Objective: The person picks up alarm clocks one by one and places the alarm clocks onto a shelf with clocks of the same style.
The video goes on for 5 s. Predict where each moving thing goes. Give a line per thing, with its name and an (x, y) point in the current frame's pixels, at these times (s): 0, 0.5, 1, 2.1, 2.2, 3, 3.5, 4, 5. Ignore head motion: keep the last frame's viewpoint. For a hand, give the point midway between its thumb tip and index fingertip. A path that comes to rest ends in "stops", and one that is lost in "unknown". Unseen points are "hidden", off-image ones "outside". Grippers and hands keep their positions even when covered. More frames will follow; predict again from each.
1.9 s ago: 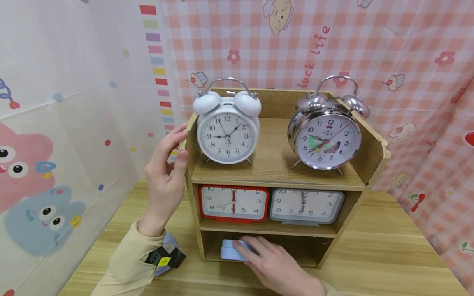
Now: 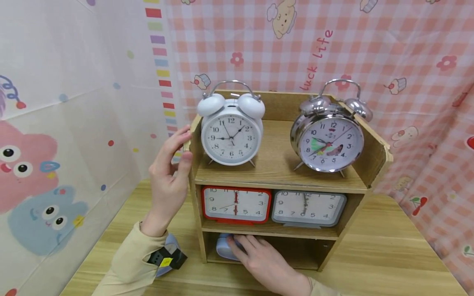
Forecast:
left hand: (192, 144) (192, 144) (192, 144) (192, 145) (192, 145) (192, 142) (180, 146) (173, 162) (164, 190)
right hand: (232, 240) (233, 238) (233, 236) (234, 235) (234, 235) (229, 258) (244, 265) (289, 233) (397, 153)

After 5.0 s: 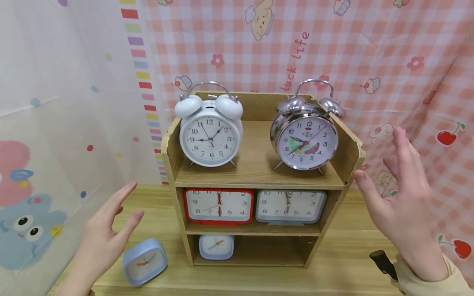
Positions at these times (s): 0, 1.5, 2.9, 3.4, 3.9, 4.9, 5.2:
small light blue square alarm clock: (145, 261) (145, 261) (147, 261) (158, 263) (186, 270) (241, 268) (250, 269)
left hand: (145, 194) (153, 241) (149, 251) (158, 253) (186, 262) (239, 261) (248, 261)
right hand: (368, 150) (339, 154) (337, 156) stops

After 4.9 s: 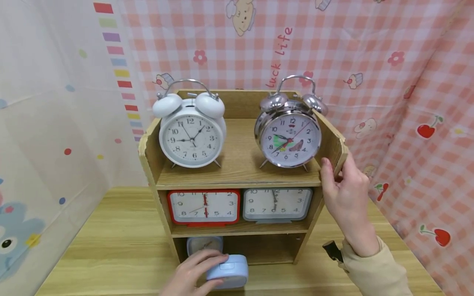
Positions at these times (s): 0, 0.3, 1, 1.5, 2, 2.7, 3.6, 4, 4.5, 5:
small light blue square alarm clock: (227, 271) (236, 271) (259, 261) (265, 254) (267, 249) stops
left hand: (228, 262) (236, 262) (258, 253) (264, 244) (266, 239) (265, 235) (266, 238) (266, 237) (267, 237) (271, 243)

